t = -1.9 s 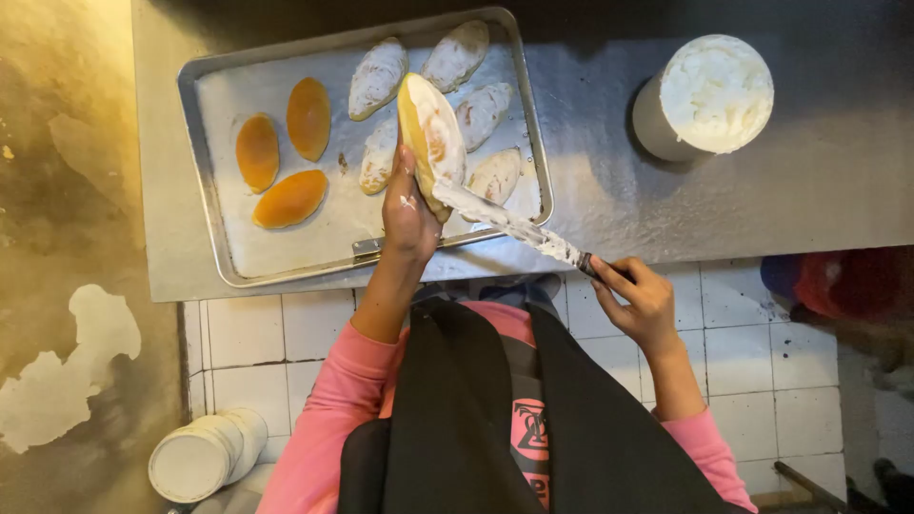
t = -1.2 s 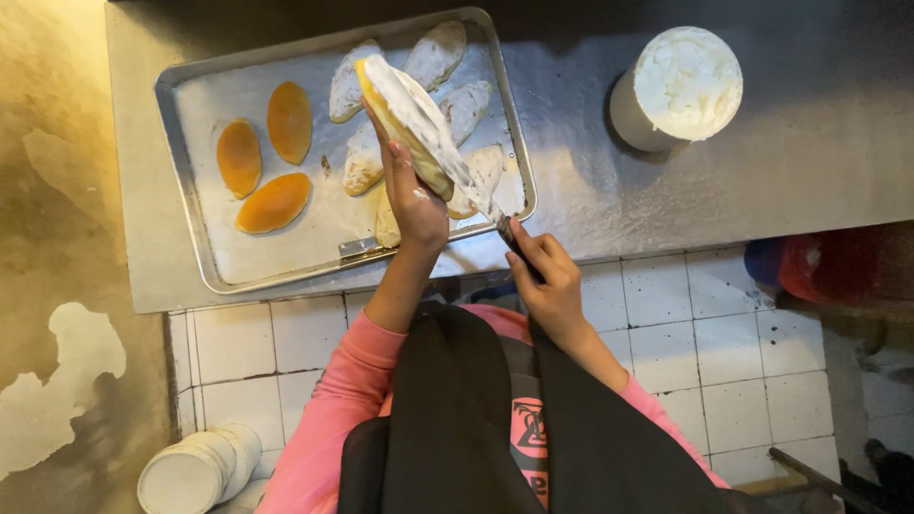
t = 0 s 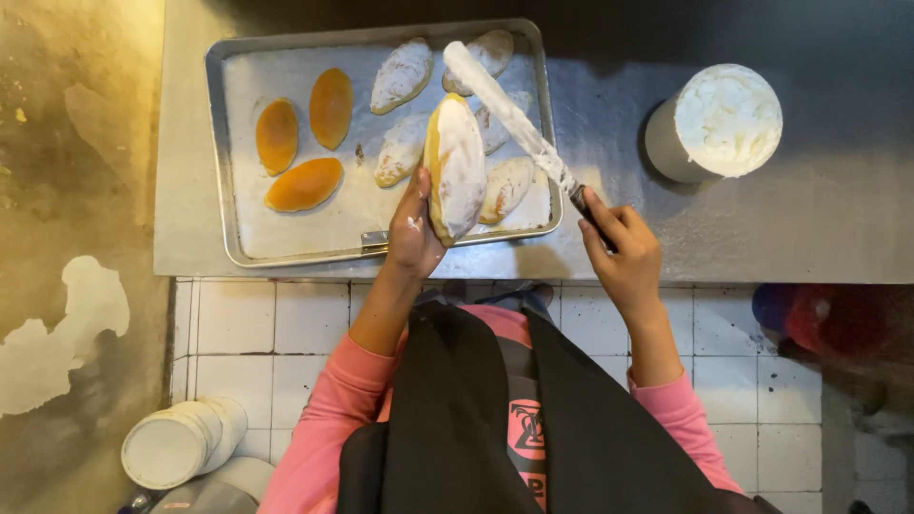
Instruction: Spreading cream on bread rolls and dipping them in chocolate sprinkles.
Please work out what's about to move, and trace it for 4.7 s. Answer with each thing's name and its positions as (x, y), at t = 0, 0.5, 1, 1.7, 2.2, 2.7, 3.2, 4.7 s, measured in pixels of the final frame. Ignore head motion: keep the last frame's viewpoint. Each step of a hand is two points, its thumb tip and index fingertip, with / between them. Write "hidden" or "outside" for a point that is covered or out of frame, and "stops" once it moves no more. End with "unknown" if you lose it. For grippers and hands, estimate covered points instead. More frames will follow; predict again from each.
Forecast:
long metal spatula with dark handle: (534, 147) (492, 169) (526, 167) (736, 173) (716, 201) (716, 210) (648, 229) (680, 177)
oval bread roll: (456, 168) (341, 212) (363, 218) (382, 214) stops
oval bread roll: (304, 184) (304, 184) (304, 184) (312, 173) (449, 107) (658, 106) (659, 89) (664, 115)
left hand: (421, 170)/(448, 145) (332, 203)/(351, 192) (343, 208)/(350, 215) (301, 214)/(270, 193) (394, 153)/(384, 112) (579, 111)/(614, 107) (568, 96)/(604, 89) (576, 126)/(595, 104)
right hand: (581, 226)/(586, 193) (532, 227)/(532, 195) (560, 230)/(566, 201) (742, 226)/(758, 204) (734, 223)/(722, 209) (743, 271)/(724, 252) (669, 296)/(680, 265) (714, 245)/(726, 215)

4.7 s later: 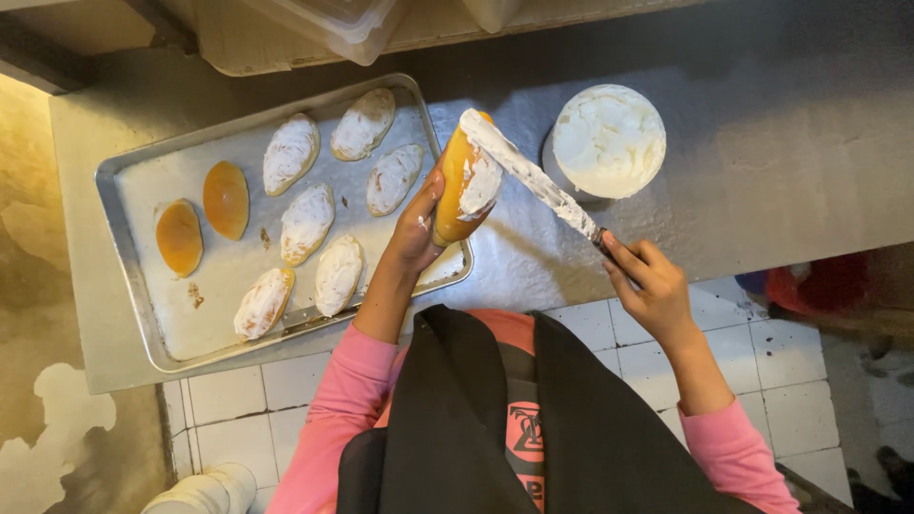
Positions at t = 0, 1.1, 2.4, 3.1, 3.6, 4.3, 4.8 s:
long metal spatula with dark handle: (557, 200) (557, 221) (541, 228) (562, 205) (559, 205) (520, 202) (549, 231)
oval bread roll: (468, 180) (451, 172) (451, 187) (452, 198) (459, 204) (457, 172) (427, 153)
left hand: (437, 176)/(459, 145) (424, 171)/(440, 140) (433, 183)/(466, 154) (426, 194)/(450, 171) (431, 199)/(456, 177) (437, 170)/(472, 150) (407, 154)/(432, 124)
right hand: (606, 261)/(606, 232) (623, 270)/(608, 243) (596, 286)/(595, 254) (622, 268)/(619, 238) (616, 267)/(615, 238) (566, 274)/(570, 245) (580, 297)/(587, 272)

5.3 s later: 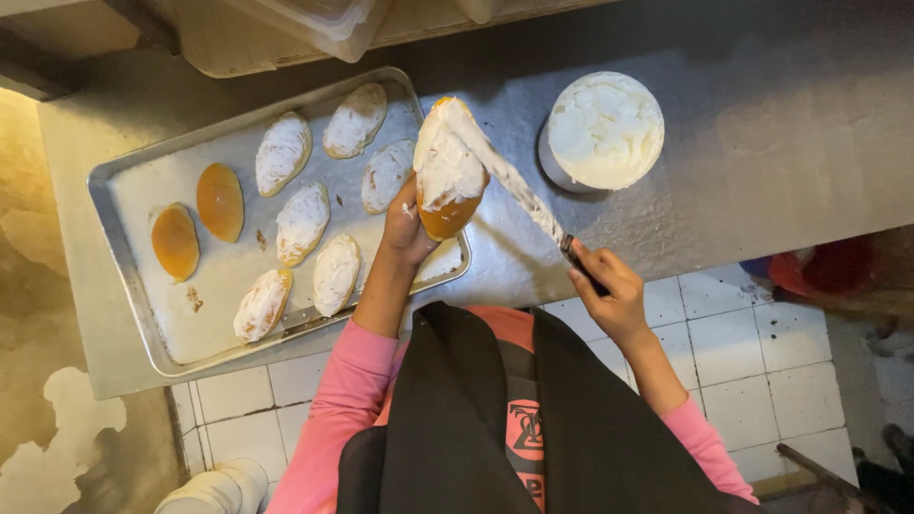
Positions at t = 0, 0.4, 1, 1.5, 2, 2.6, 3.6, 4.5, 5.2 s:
long metal spatula with dark handle: (528, 200) (525, 193) (533, 231) (604, 190) (618, 209) (575, 216) (522, 238) (524, 240) (549, 209)
oval bread roll: (450, 168) (451, 165) (416, 150) (389, 152) (411, 156) (454, 150) stops
left hand: (422, 174)/(448, 156) (423, 166)/(454, 143) (385, 150)/(416, 119) (358, 156)/(385, 126) (380, 156)/(407, 129) (425, 149)/(451, 125) (432, 156)/(462, 124) (428, 149)/(462, 124) (423, 166)/(442, 138)
right hand: (576, 268)/(582, 238) (563, 269)/(570, 241) (565, 290)/(571, 266) (630, 261)/(638, 229) (652, 243)/(643, 224) (619, 288)/(617, 253) (573, 292)/(574, 262) (583, 283)/(582, 265) (609, 261)/(611, 240)

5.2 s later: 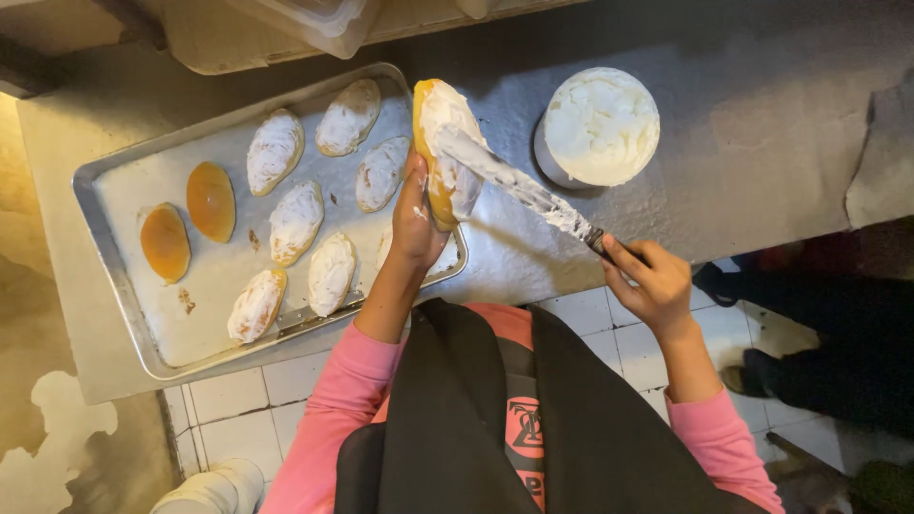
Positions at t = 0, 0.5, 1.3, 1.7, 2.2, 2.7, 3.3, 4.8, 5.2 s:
long metal spatula with dark handle: (546, 206) (536, 238) (516, 207) (502, 242) (436, 222) (386, 235) (406, 198) (395, 186) (408, 186)
oval bread roll: (447, 151) (423, 146) (431, 151) (381, 150) (340, 179) (289, 204) (321, 212) (212, 300) (201, 295)
oval bread roll: (164, 243) (164, 243) (164, 243) (164, 243) (164, 243) (164, 243) (164, 243) (164, 243) (177, 230)
left hand: (418, 162)/(437, 134) (392, 149)/(413, 118) (415, 159)/(414, 120) (354, 149)/(380, 122) (332, 185)/(355, 162) (287, 203)/(318, 177) (306, 210)/(336, 193) (197, 292)/(205, 287) (186, 214)/(164, 222)
right hand: (605, 258)/(607, 238) (605, 283)/(597, 258) (567, 271)/(567, 237) (569, 291)/(561, 271) (496, 281)/(491, 262) (446, 291)/(439, 262) (452, 265)/(451, 234) (446, 250)/(441, 218) (456, 252)/(455, 220)

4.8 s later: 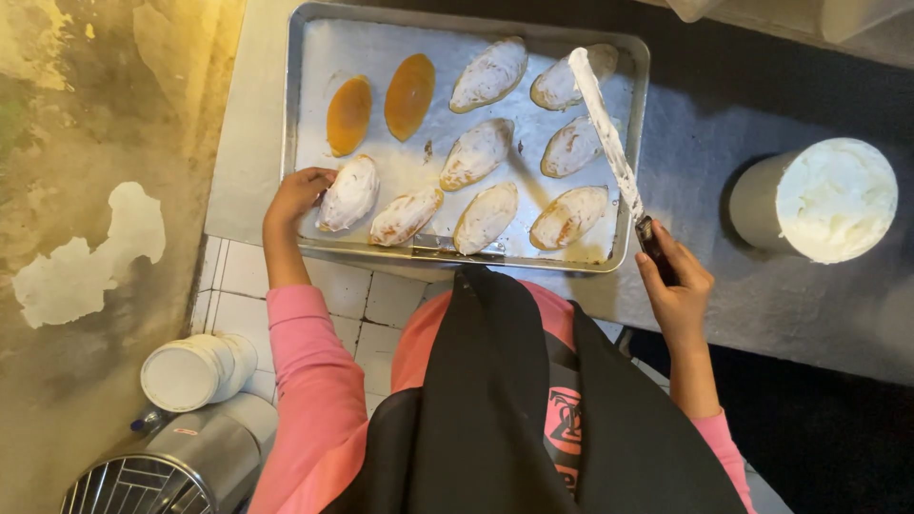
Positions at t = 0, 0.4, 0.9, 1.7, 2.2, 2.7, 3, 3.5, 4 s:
long metal spatula with dark handle: (623, 171) (631, 176) (548, 172) (599, 226) (811, 244) (835, 273) (858, 303) (782, 282) (795, 277)
oval bread roll: (348, 116) (357, 112) (433, 83) (518, 103) (635, 163) (688, 170) (762, 189) (804, 217) (805, 258)
left hand: (331, 178)/(337, 176) (357, 99)/(328, 97) (392, 68)/(411, 45) (459, 72)/(496, 66) (582, 139)/(602, 131) (625, 152)/(651, 145) (685, 162)/(716, 149) (723, 191)/(753, 172) (718, 228)/(752, 206)
right hand: (640, 254)/(658, 224) (644, 261)/(664, 231) (570, 274)/(580, 239) (615, 306)/(633, 282) (792, 315)/(810, 294) (862, 319)/(843, 299) (913, 357)/(867, 333) (802, 370)/(818, 336) (821, 359)/(844, 338)

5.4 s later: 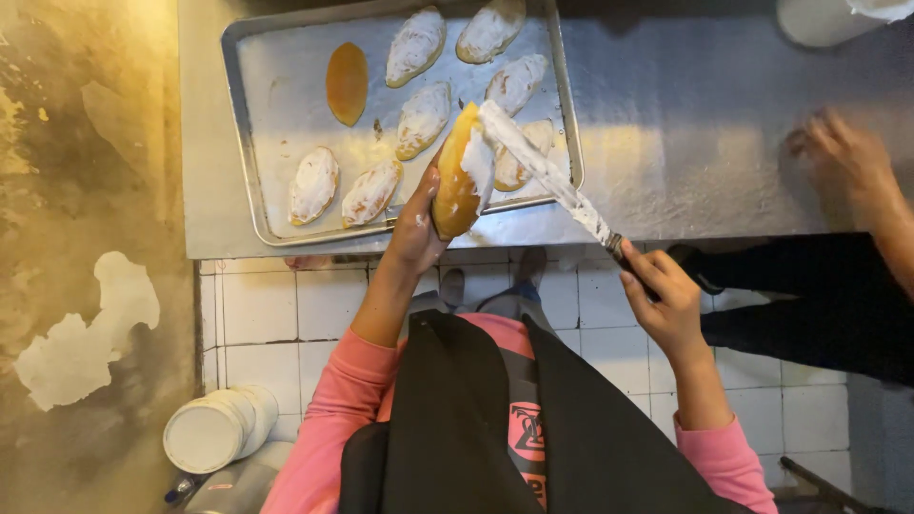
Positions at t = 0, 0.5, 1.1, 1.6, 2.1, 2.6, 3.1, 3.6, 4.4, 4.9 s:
long metal spatula with dark handle: (571, 200) (564, 200) (525, 230) (530, 153) (667, 159) (678, 179) (567, 192) (694, 139) (606, 169) (540, 212)
oval bread roll: (464, 171) (469, 164) (439, 133) (462, 134) (417, 120) (426, 124) (481, 113) (426, 111) (468, 113) (456, 118)
left hand: (431, 169)/(458, 141) (441, 162)/(464, 133) (405, 130)/(438, 112) (437, 139)/(442, 98) (385, 124)/(412, 103) (396, 123)/(420, 98) (454, 108)/(469, 77) (398, 107)/(424, 87) (438, 106)/(456, 78) (425, 119)/(453, 102)
right hand: (621, 271)/(625, 239) (620, 267)/(620, 236) (586, 284)/(581, 258) (563, 243)/(573, 209) (677, 213)/(690, 189) (728, 228)/(714, 212) (596, 272)/(604, 236) (709, 199)/(720, 173) (636, 257)/(636, 227) (594, 271)/(594, 245)

